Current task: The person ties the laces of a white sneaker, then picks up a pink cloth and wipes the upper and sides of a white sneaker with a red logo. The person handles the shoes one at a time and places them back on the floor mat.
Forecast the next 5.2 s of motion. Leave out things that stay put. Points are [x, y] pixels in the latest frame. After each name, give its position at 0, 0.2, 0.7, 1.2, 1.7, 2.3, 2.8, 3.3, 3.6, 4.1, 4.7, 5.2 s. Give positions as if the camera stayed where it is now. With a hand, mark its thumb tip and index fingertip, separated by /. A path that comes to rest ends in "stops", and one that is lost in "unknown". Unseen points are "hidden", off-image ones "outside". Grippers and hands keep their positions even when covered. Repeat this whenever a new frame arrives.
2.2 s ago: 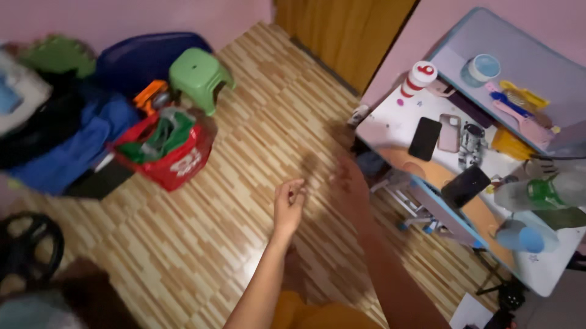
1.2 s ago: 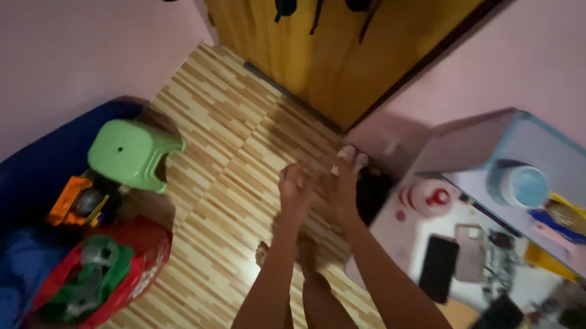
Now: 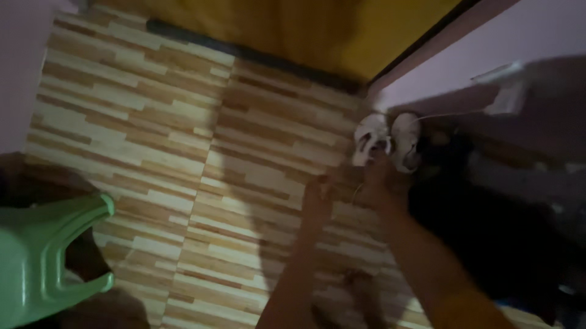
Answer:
white sneaker with red logo: [371, 139] [316, 158] [298, 174] [286, 217] outside hidden outside outside outside outside outside outside
white sneaker with red logo: [407, 142] [407, 142] [407, 160] [382, 199] outside outside outside outside outside outside outside outside
left hand: [333, 187]/[327, 174] [325, 179]/[312, 170] [300, 192]/[288, 181] [276, 211]/[293, 210] outside outside outside outside outside outside outside outside
right hand: [359, 176]/[362, 165] [344, 193]/[345, 180] [389, 206]/[389, 194] [359, 213]/[359, 198] outside outside outside outside outside outside outside outside

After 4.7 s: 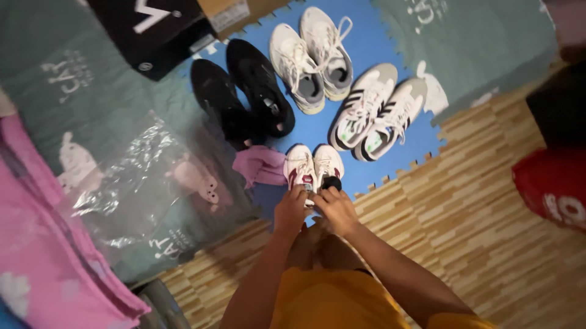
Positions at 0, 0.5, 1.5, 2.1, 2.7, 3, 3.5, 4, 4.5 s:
white sneaker with red logo: [299, 171] [302, 163] [311, 160] [308, 153] [308, 153] [308, 153] [316, 156] [350, 134] [479, 207]
white sneaker with red logo: [329, 169] [330, 166] [338, 162] stops
pink cloth: [260, 165] [260, 165] [260, 165] [260, 165] [264, 149] [276, 145] [417, 299] [447, 294] [559, 274]
black and white socks: [331, 184] [332, 179] [310, 169] [305, 177] [169, 158] [191, 154] stops
left hand: [311, 212]/[306, 194] [297, 203]/[305, 190] [298, 202]/[303, 190] [292, 203]/[301, 193] [154, 160]/[130, 160] [214, 175]/[206, 165] [301, 162]/[310, 167] [319, 140]/[318, 139] [408, 147]/[406, 128]
right hand: [316, 217]/[310, 197] [331, 201]/[328, 193] [307, 192]/[314, 192] [299, 193]/[302, 187] [276, 169]/[270, 162] [271, 166]/[278, 155] [463, 257]/[470, 247] [483, 317]/[483, 304] outside

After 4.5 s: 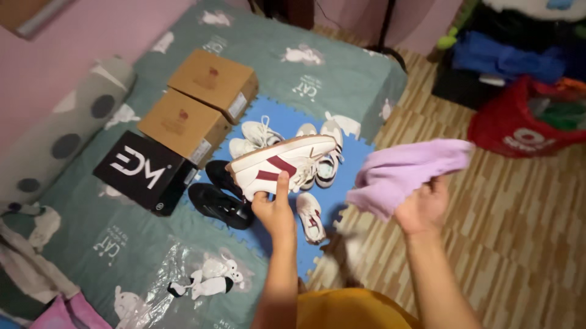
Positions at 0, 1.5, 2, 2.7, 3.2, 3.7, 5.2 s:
white sneaker with red logo: [279, 166] [321, 198] [313, 208] [332, 203] [318, 205] [325, 220] [330, 205]
pink cloth: [403, 174] [371, 179] [333, 180] [409, 184] [358, 192] [434, 215] [399, 195]
left hand: [283, 175]/[280, 170] [334, 196]/[340, 213] [329, 199]/[333, 229] [310, 201]/[330, 186] [315, 211]/[335, 212] [332, 218]/[336, 205] [291, 210]/[323, 191]
right hand: [431, 165]/[403, 149] [364, 168]/[361, 155] [350, 180]/[342, 167] [424, 161]/[432, 146] [365, 189]/[360, 177] [361, 200]/[349, 186] [429, 163]/[419, 157]

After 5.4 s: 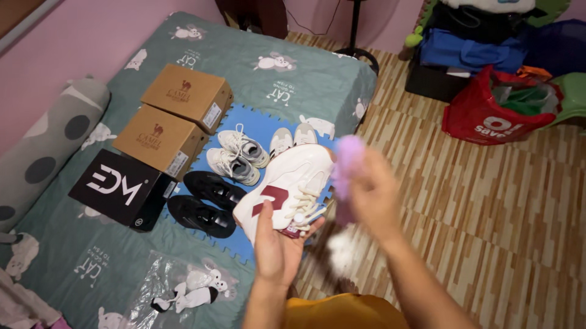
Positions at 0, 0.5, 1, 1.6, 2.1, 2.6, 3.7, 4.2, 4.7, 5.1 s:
white sneaker with red logo: [284, 192] [282, 194] [280, 201] [291, 173] [289, 175] [312, 182] [298, 177] [291, 178] [290, 183] [281, 187]
pink cloth: [347, 175] [332, 178] [307, 182] [336, 186] [320, 170] hidden [305, 186] [305, 182] [312, 160] [340, 210]
left hand: [265, 202]/[290, 185] [272, 206]/[293, 189] [284, 209]/[304, 202] [260, 193]/[285, 175] [277, 192]/[296, 177] [263, 187]/[292, 178] [293, 200]/[294, 204] [276, 199]/[283, 201] [270, 201]/[282, 197] [256, 205]/[267, 189]
right hand: [353, 177]/[349, 161] [332, 191]/[323, 168] [309, 191]/[298, 170] [332, 155]/[325, 138] [328, 172]/[320, 159] [339, 192]/[309, 171] [311, 190]/[297, 173] [309, 206]/[292, 184] [324, 178]/[310, 155] [337, 182]/[319, 164]

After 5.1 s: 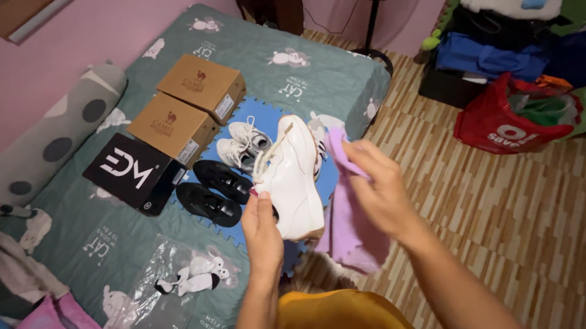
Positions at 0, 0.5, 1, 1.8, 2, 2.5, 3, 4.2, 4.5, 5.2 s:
white sneaker with red logo: [291, 178] [299, 177] [297, 180] [301, 184] [300, 183] [312, 194] [312, 192] [281, 171] [269, 166] [253, 159]
pink cloth: [350, 206] [327, 161] [327, 209] [337, 172] [328, 149] [342, 170] [359, 150] [344, 254] [305, 243] [297, 205]
left hand: [265, 194]/[276, 180] [272, 197]/[283, 185] [273, 197]/[285, 190] [283, 202]/[291, 209] [282, 204]/[291, 205] [290, 210]/[299, 209] [283, 212]/[291, 210] [263, 200]/[273, 192] [249, 191]/[260, 183] [241, 198]/[250, 189]
right hand: [349, 177]/[333, 157] [338, 175]/[324, 150] [332, 174]/[318, 151] [318, 153]/[320, 131] [317, 155]/[312, 125] [317, 137]/[312, 130] [358, 129]/[351, 122] [340, 233]/[321, 213] [299, 265]/[289, 236] [296, 233]/[295, 200]

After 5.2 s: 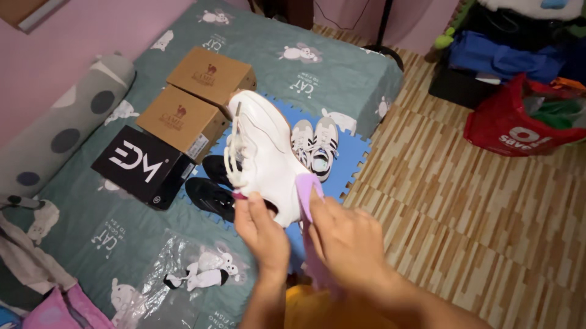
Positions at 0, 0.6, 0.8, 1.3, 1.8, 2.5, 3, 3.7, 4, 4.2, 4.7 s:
white sneaker with red logo: [267, 157] [272, 148] [265, 159] [273, 170] [283, 183] [283, 171] [278, 181] [274, 183] [267, 185] [267, 186] [282, 191]
pink cloth: [311, 206] [309, 207] [311, 230] [324, 235] [321, 185] [324, 198] [328, 176] [313, 167] [287, 160] [290, 176] [371, 169]
left hand: [254, 196]/[264, 188] [253, 186]/[266, 186] [246, 185]/[261, 188] [245, 181]/[258, 166] [286, 191]/[299, 202] [252, 188]/[276, 166] [232, 185]/[260, 163] [233, 181]/[260, 163] [236, 180]/[263, 164] [238, 184]/[262, 168] [225, 188]/[253, 167]
right hand: [310, 234]/[310, 201] [319, 228]/[314, 198] [315, 247]/[308, 216] [320, 230]/[312, 210] [321, 193]/[313, 170] [326, 211]/[313, 190] [328, 190]/[312, 173] [323, 186]/[309, 169] [301, 189]/[288, 167] [297, 198]/[280, 172] [385, 136]/[379, 120]

